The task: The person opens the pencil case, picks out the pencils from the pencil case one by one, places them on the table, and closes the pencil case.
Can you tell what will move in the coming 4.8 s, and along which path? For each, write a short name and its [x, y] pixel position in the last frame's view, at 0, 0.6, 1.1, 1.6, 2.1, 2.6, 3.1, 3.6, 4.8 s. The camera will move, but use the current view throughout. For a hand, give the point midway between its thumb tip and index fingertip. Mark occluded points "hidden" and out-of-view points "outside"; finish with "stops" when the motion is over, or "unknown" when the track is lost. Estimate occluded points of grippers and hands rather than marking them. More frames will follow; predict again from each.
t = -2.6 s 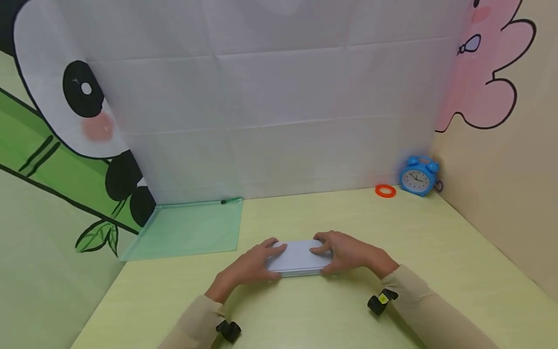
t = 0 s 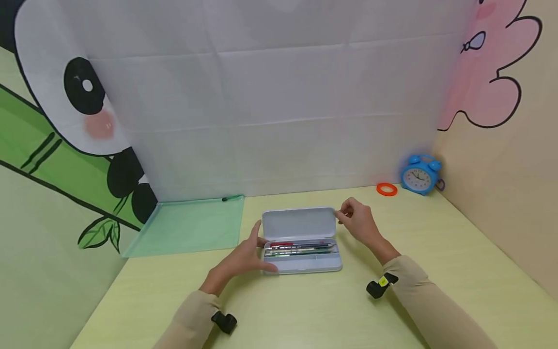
green pencil with eraser: hidden hidden hidden hidden [299, 254] [299, 254] [298, 253] [299, 251] [328, 227]
right hand: [329, 214] [325, 231] [324, 234] [317, 233] [306, 243] [302, 252] [301, 254] [300, 253] [330, 231]

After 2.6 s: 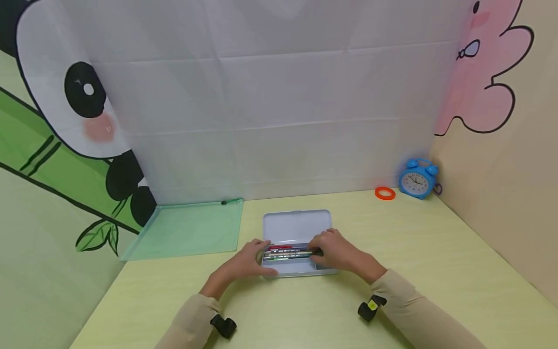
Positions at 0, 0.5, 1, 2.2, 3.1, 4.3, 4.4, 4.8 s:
green pencil with eraser: [297, 257] [297, 256] [298, 254] [327, 230] [367, 234] [373, 244] stops
right hand: [301, 255] [300, 257] [299, 256] [329, 234] [365, 236] [369, 243] stops

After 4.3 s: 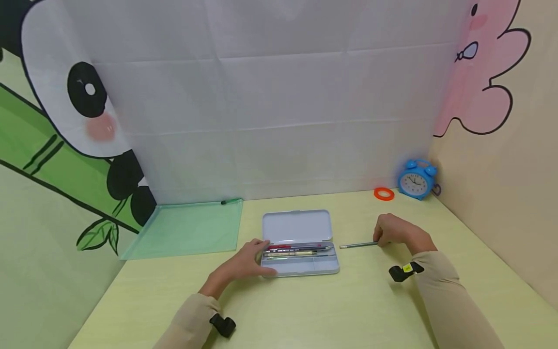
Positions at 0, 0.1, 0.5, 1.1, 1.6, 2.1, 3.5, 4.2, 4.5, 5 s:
right hand: [368, 243] [368, 243] [367, 242] [367, 243] [367, 244] [351, 233] [308, 249] stops

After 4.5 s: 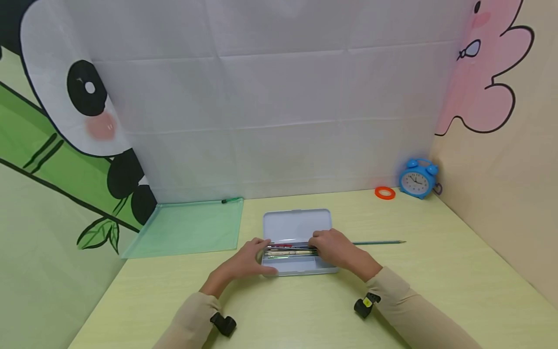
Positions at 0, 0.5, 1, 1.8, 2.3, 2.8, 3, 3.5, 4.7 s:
dark pencil with white end: [298, 248] [298, 248] [299, 246] [319, 234] [344, 222] [363, 228] [363, 234] [367, 238] [373, 246]
right hand: [306, 247] [306, 247] [310, 245] [330, 233] [351, 226] [367, 231] [367, 236] [371, 240] [380, 246]

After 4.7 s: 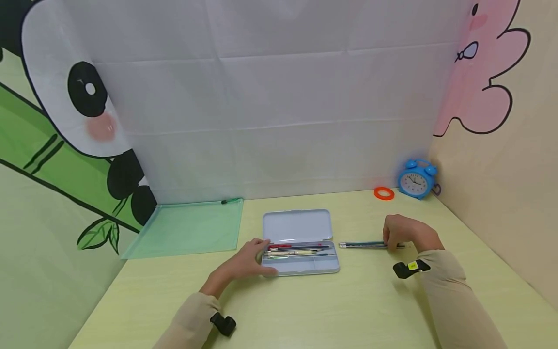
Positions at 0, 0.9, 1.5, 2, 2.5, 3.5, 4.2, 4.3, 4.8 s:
right hand: [379, 247] [379, 246] [378, 244] [377, 243] [379, 242] [376, 238] [331, 241] [323, 244] [309, 250]

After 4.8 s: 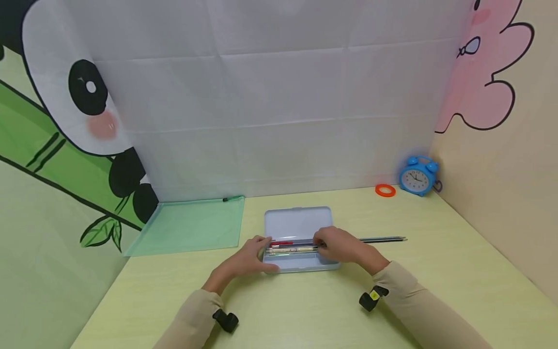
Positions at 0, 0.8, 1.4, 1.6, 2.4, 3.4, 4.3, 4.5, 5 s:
green pencil: [300, 253] [300, 253] [300, 253] [300, 253] [300, 252] [299, 248] [299, 246] [302, 245] [311, 241]
right hand: [310, 248] [304, 250] [303, 253] [303, 253] [312, 248] [306, 248] [308, 245] [313, 242] [319, 240]

